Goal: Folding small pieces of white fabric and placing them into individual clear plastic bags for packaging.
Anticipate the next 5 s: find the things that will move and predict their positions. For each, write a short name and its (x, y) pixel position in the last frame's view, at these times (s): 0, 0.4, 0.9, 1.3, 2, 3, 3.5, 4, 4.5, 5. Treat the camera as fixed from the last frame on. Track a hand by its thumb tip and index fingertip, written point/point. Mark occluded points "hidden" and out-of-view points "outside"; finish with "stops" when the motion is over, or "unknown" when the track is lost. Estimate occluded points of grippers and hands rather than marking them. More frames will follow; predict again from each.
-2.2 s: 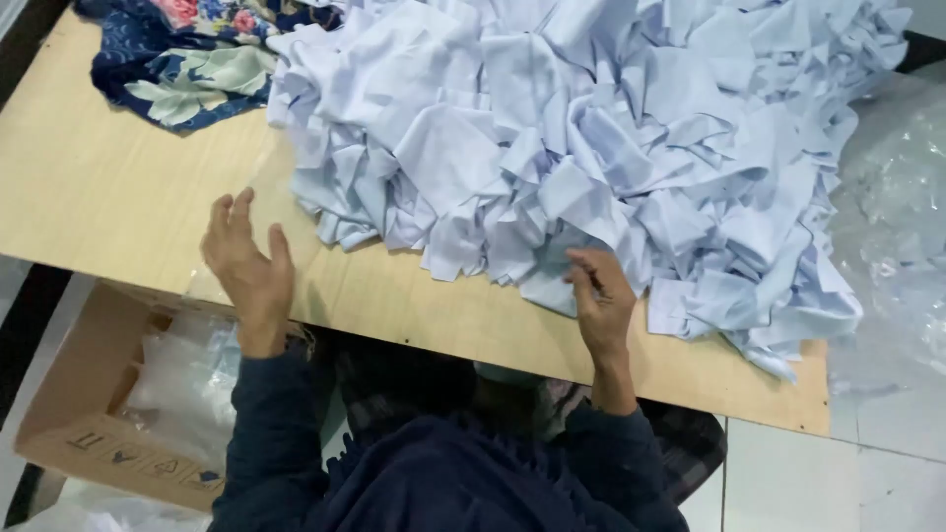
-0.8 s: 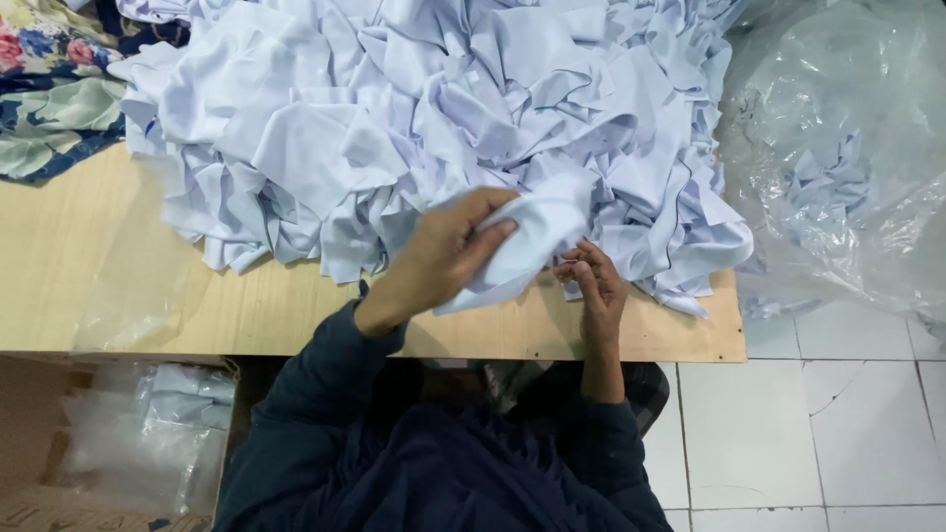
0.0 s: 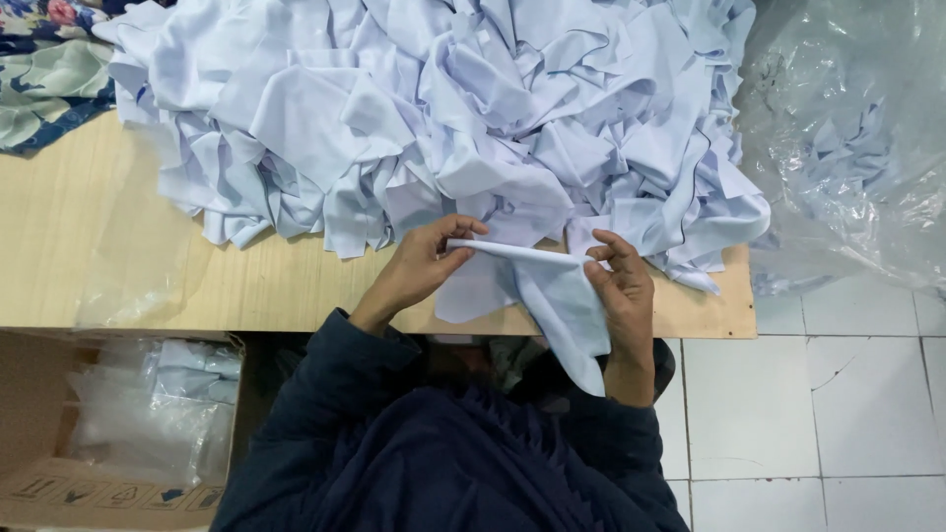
white fabric piece with blue edge: (554, 293) (533, 302) (544, 324) (565, 325) (531, 295) (517, 290) (521, 288) (530, 291) (537, 300) (542, 297)
left hand: (468, 254)/(488, 236) (449, 267)/(468, 251) (529, 312)/(545, 279) (489, 297)/(491, 286) (456, 342)/(465, 334) (461, 349)/(464, 342) (467, 376)/(473, 372) (469, 278)/(479, 260) (487, 269)/(487, 249) (488, 247)/(496, 228)
right hand: (577, 282)/(579, 260) (581, 301)/(582, 286) (549, 291)/(545, 281) (615, 287)/(618, 279) (608, 342)/(601, 335) (595, 263)/(609, 272) (587, 273)/(591, 272) (582, 274)/(597, 248) (599, 270)/(611, 263) (616, 261)/(619, 257)

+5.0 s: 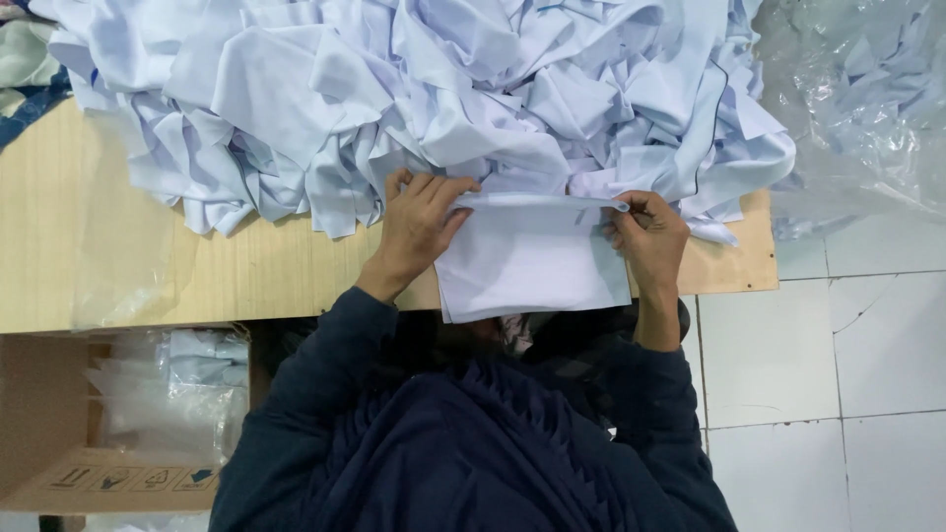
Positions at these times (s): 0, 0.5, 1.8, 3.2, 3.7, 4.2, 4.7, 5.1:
white fabric piece with blue edge: (534, 256) (533, 260) (528, 260) (527, 261) (527, 248) (536, 247) (527, 243) (513, 249)
left hand: (470, 208)/(475, 187) (456, 241)/(460, 235) outside (474, 297)/(480, 290) (467, 273)/(468, 266) (456, 244)/(461, 219) (553, 294)/(549, 254) (543, 307)/(550, 273)
right hand: (613, 209)/(616, 204) (619, 230)/(611, 222) (627, 233)/(602, 227) (592, 307)/(594, 257) (614, 267)/(610, 259) (610, 243)/(627, 221) (610, 252)/(621, 249) (565, 269)/(589, 214)

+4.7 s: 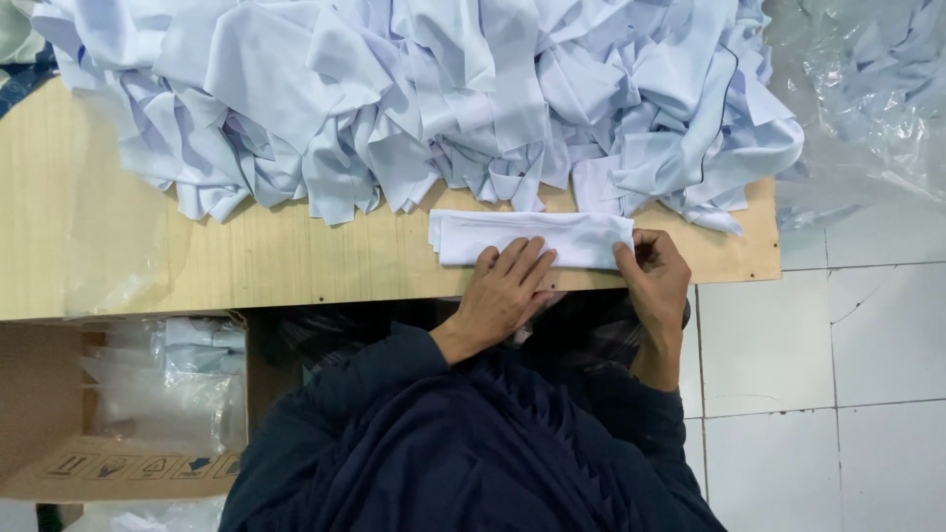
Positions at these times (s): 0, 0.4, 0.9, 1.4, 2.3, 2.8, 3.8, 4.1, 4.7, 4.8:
white fabric piece with blue edge: (532, 236) (518, 242) (482, 236) (484, 243) (472, 259) (467, 252) (472, 240) (466, 245) (415, 275) (415, 277)
left hand: (557, 288)/(555, 248) (547, 301)/(555, 267) (461, 245)/(463, 215) (445, 235)/(457, 204) (466, 306)/(461, 295) (449, 270)/(450, 258) (454, 243)/(451, 226) (447, 246)/(443, 233) (167, 251)/(119, 234) (157, 268)/(87, 252)
right hand: (616, 246)/(627, 243) (570, 263)/(596, 207) (476, 252)/(489, 200) (529, 247)/(514, 237) (490, 304)/(481, 287) (490, 273)/(486, 258) (490, 239)/(490, 217) (469, 256)/(481, 226) (429, 285)/(423, 253) (427, 287)/(423, 260)

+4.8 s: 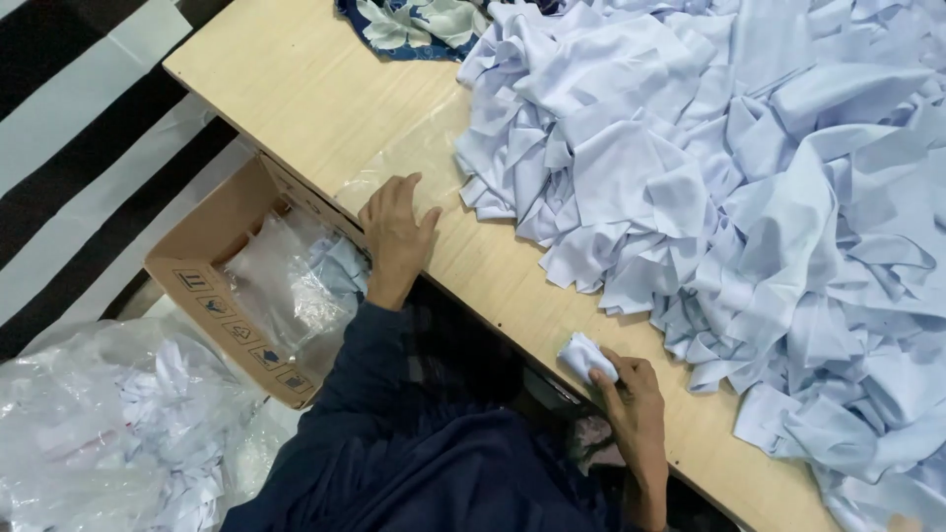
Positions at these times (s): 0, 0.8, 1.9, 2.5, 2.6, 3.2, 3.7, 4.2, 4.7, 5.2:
white fabric piece with blue edge: (587, 359) (604, 362) (609, 377) (685, 385) (684, 383) (644, 355) (629, 337) (628, 334) (615, 316) (619, 314)
small clear plastic bag: (406, 163) (409, 209) (510, 312) (573, 295) (570, 295) (555, 312) (517, 301) (529, 282) (517, 276) (521, 283)
left hand: (437, 214)/(419, 176) (503, 261)/(495, 232) (615, 386)/(613, 375) (651, 377)/(651, 367) (643, 364)/(644, 356) (651, 407)/(654, 400) (620, 343)/(630, 306) (643, 352)/(655, 305) (600, 343)/(622, 307) (608, 365)/(624, 310)
right hand: (593, 375)/(600, 352) (607, 378)/(620, 359) (599, 387)/(614, 375) (701, 401)/(717, 399) (698, 395)/(716, 392) (658, 373)/(671, 362) (634, 347)/(648, 335) (632, 334)/(640, 327) (617, 319)/(627, 308) (629, 313)/(646, 298)

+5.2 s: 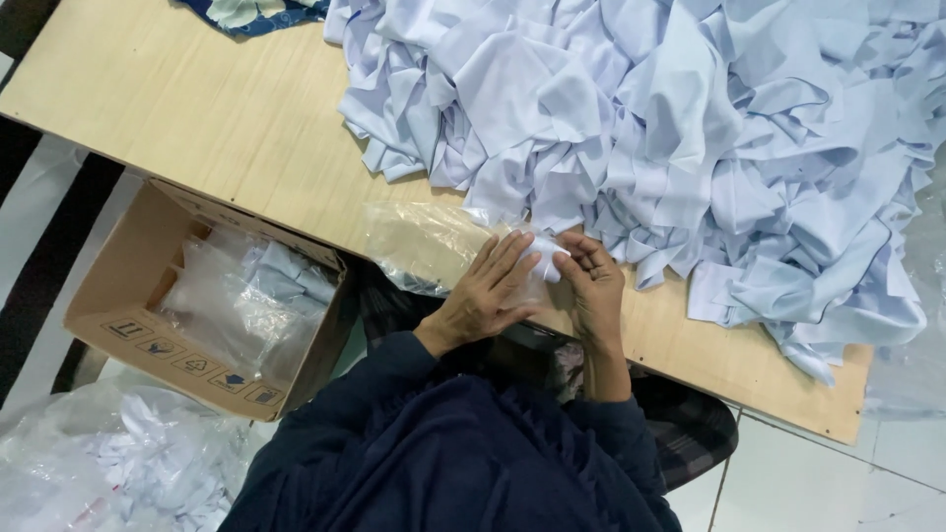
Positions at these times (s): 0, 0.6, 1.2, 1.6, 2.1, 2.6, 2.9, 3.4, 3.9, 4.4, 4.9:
white fabric piece with blue edge: (544, 257) (528, 257) (525, 246) (505, 242) (455, 211) (424, 188) (420, 187) (427, 191) (423, 195) (417, 212) (412, 216)
small clear plastic bag: (451, 251) (461, 252) (481, 245) (476, 246) (467, 240) (457, 227) (466, 235) (481, 246) (466, 253) (457, 248) (444, 247)
left hand: (546, 310)/(543, 253) (536, 273)/(533, 244) (539, 255)/(542, 232) (506, 253)/(503, 218) (501, 251)/(509, 216) (469, 246)/(485, 199) (447, 217)/(464, 186) (497, 268)/(494, 221) (398, 225)/(383, 224) (389, 245)/(379, 247) (344, 242)/(335, 221)
right hand: (555, 253)/(568, 232) (537, 271)/(567, 224) (526, 256)/(565, 214) (539, 259)/(567, 220) (504, 276)/(550, 195) (478, 248)/(510, 169) (515, 247)/(531, 175) (572, 278)/(580, 224) (545, 277)/(541, 255) (480, 275)/(478, 257) (478, 277)/(473, 259)

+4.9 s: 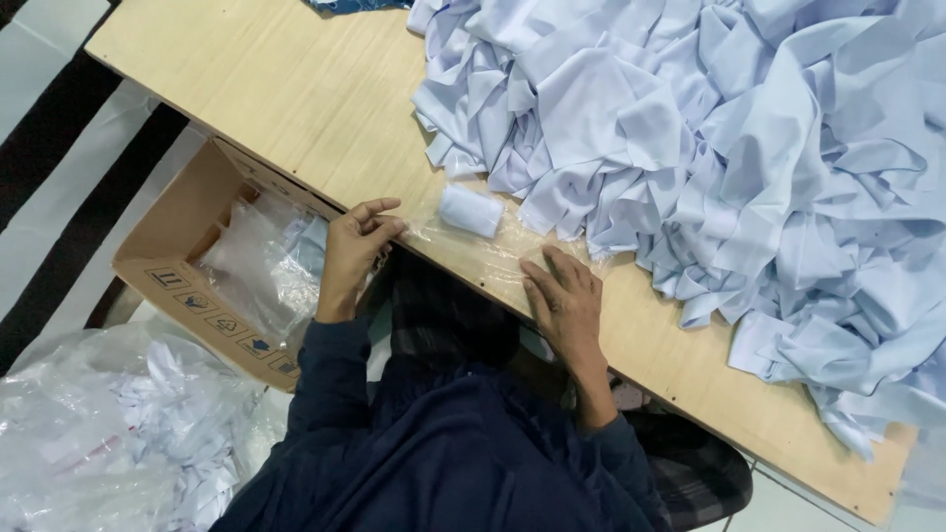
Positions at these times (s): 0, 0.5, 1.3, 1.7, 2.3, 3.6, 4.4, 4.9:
white fabric piece with blue edge: (470, 211) (468, 213) (492, 182) stops
white fabric piece with thin dark edge: (913, 358) (913, 358) (913, 358) (913, 358) (929, 356) (717, 349) (780, 384) (731, 385)
left hand: (400, 226)/(394, 204) (419, 214)/(430, 204) (477, 225)/(488, 215) (482, 210)/(494, 194) (825, 352)/(853, 354) (670, 333)/(683, 299) (703, 315)/(713, 307) (631, 362)/(652, 358)
right hand: (524, 281)/(522, 263) (521, 282)/(518, 261) (540, 292)/(539, 275) (798, 362)/(815, 345) (911, 405)/(928, 395) (842, 375)/(877, 368) outside (892, 496)/(885, 473)

